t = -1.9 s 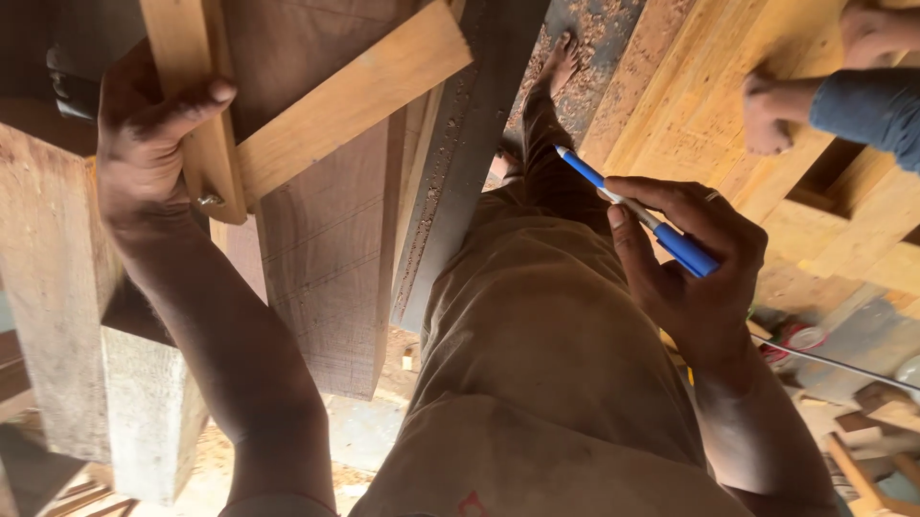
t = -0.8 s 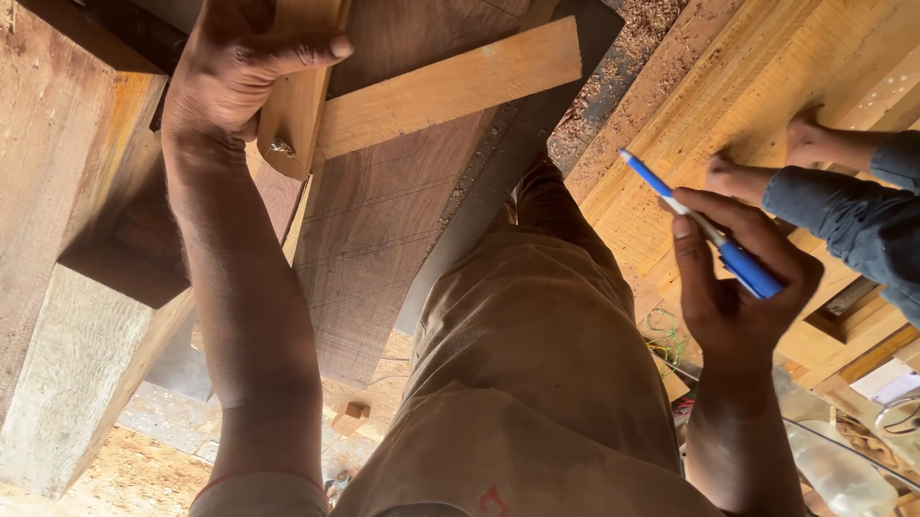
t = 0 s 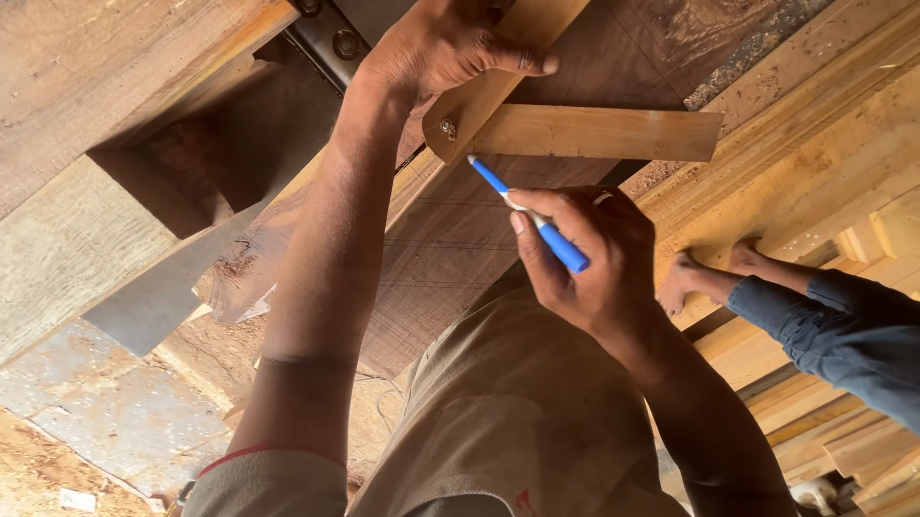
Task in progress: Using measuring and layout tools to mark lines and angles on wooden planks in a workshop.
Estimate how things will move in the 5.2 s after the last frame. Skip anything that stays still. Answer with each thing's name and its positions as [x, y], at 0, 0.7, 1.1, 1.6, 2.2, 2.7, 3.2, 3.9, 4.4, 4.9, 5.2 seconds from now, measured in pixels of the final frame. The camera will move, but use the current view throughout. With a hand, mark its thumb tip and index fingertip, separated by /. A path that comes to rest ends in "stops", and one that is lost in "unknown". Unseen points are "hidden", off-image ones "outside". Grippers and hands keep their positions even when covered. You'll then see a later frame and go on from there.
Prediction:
wooden sliding bevel gauge: [500, 129] [498, 135] [495, 134] [478, 137] [485, 124] [491, 113] [491, 106] [498, 107] [511, 127] stops
blue and white pen: [528, 213] [638, 229] [554, 252] [657, 232] [747, 265] [768, 259] [772, 258] [707, 252] [533, 216] [575, 227] [810, 247]
left hand: [554, 74]/[521, 15] [550, 85]/[521, 37] [542, 87]/[516, 33] [524, 87]/[497, 44] [533, 73]/[506, 37] [527, 63]/outside [529, 48]/outside [533, 58]/outside [557, 80]/[534, 8] [552, 85]/[521, 38] [550, 75]/[514, 38]
right hand: [516, 214]/[516, 193] [623, 235]/[625, 219] [547, 254]/[549, 235] [651, 232]/[657, 213] [747, 261]/[750, 249] [769, 255]/[769, 248] [769, 251]/[772, 245] [699, 247]/[700, 238] [525, 216]/[523, 199] [571, 229]/[572, 208] [811, 243]/[805, 235]

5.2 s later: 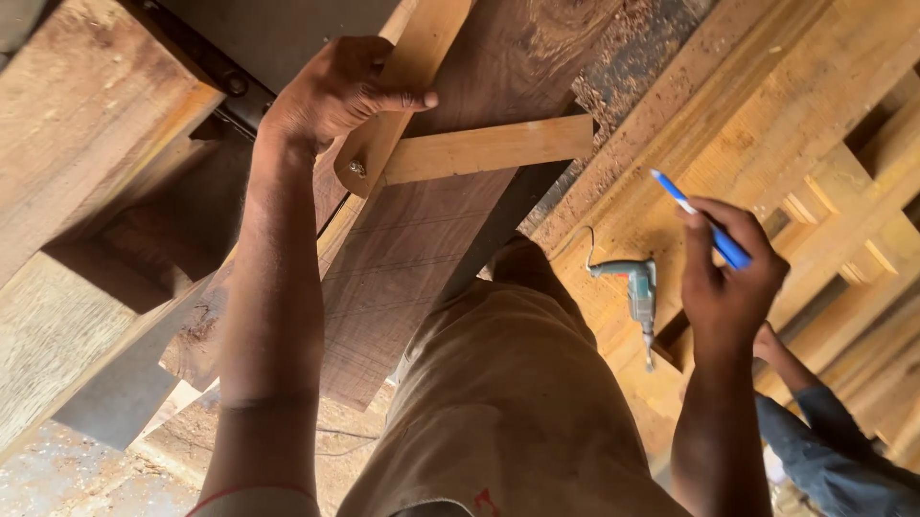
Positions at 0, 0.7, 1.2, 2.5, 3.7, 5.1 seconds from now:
wooden sliding bevel gauge: [410, 159] [324, 163] [334, 264] [361, 110] [372, 132] [367, 123]
blue and white pen: [699, 218] [835, 130] [826, 69] [789, 185] [713, 183] [573, 164]
left hand: [436, 106]/[404, 78] [240, 111]/[236, 94] [264, 234]/[241, 200] [381, 57]/[367, 26] [384, 84]/[376, 9] [362, 81]/[359, 53]
right hand: [698, 215]/[693, 209] [779, 156]/[774, 143] [761, 110]/[765, 98] [727, 201]/[744, 179] [717, 191]/[712, 160] [574, 164]/[564, 153]

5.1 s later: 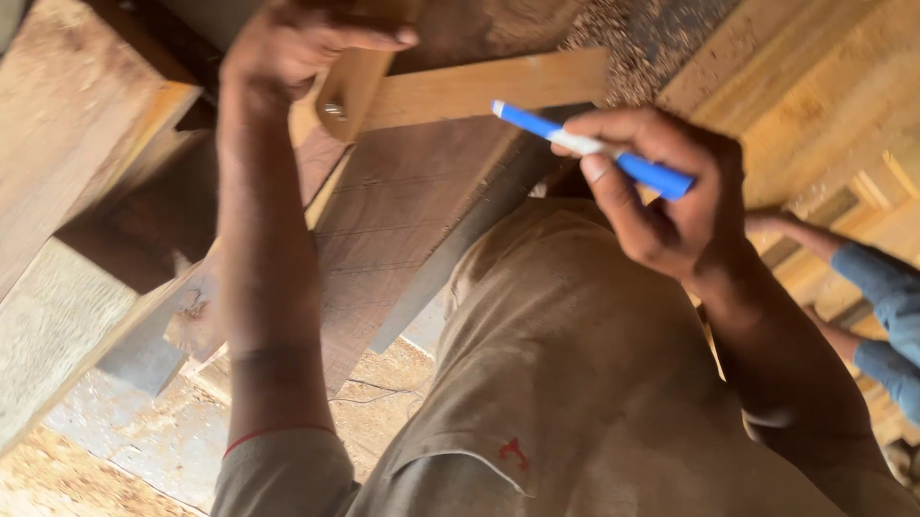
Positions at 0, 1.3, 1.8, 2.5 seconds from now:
wooden sliding bevel gauge: [391, 101] [422, 118] [420, 116] [402, 92]
blue and white pen: [591, 148] [621, 208] [421, 201] [720, 148]
left hand: [384, 58]/[383, 28] [450, 72]/outside [441, 71]/outside [420, 37]/outside
right hand: [592, 148]/[582, 136] [612, 207]/[602, 180] [425, 215]/[408, 185] [722, 142]/[715, 117]

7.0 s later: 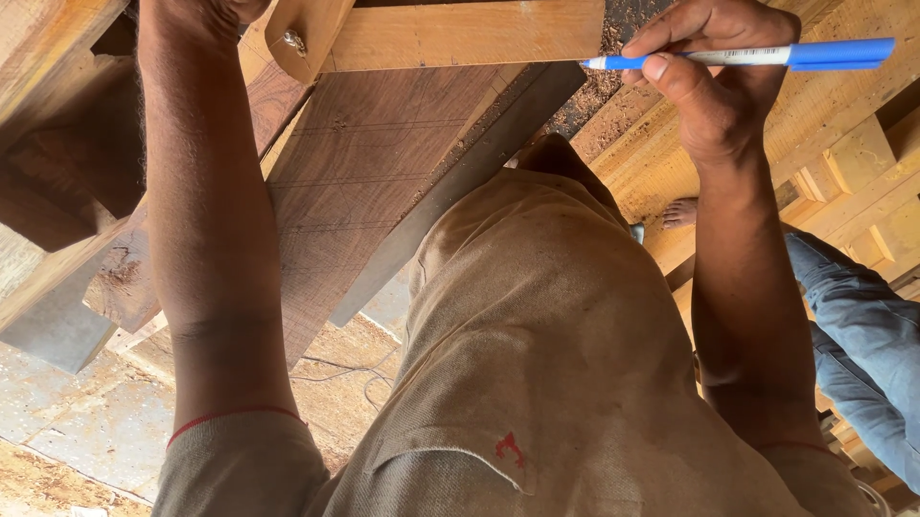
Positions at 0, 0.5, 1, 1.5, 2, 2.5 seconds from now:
wooden sliding bevel gauge: hidden hidden [449, 62] [463, 68] [454, 85] [447, 76]
blue and white pen: [737, 57] [610, 115] [469, 139] [477, 163] [576, 169] [470, 160]
right hand: [660, 54]/[642, 50] [546, 116]/[546, 105] [452, 140]/[434, 122] [467, 167]/[447, 136] [566, 171]/[549, 133] [455, 162]/[430, 139]

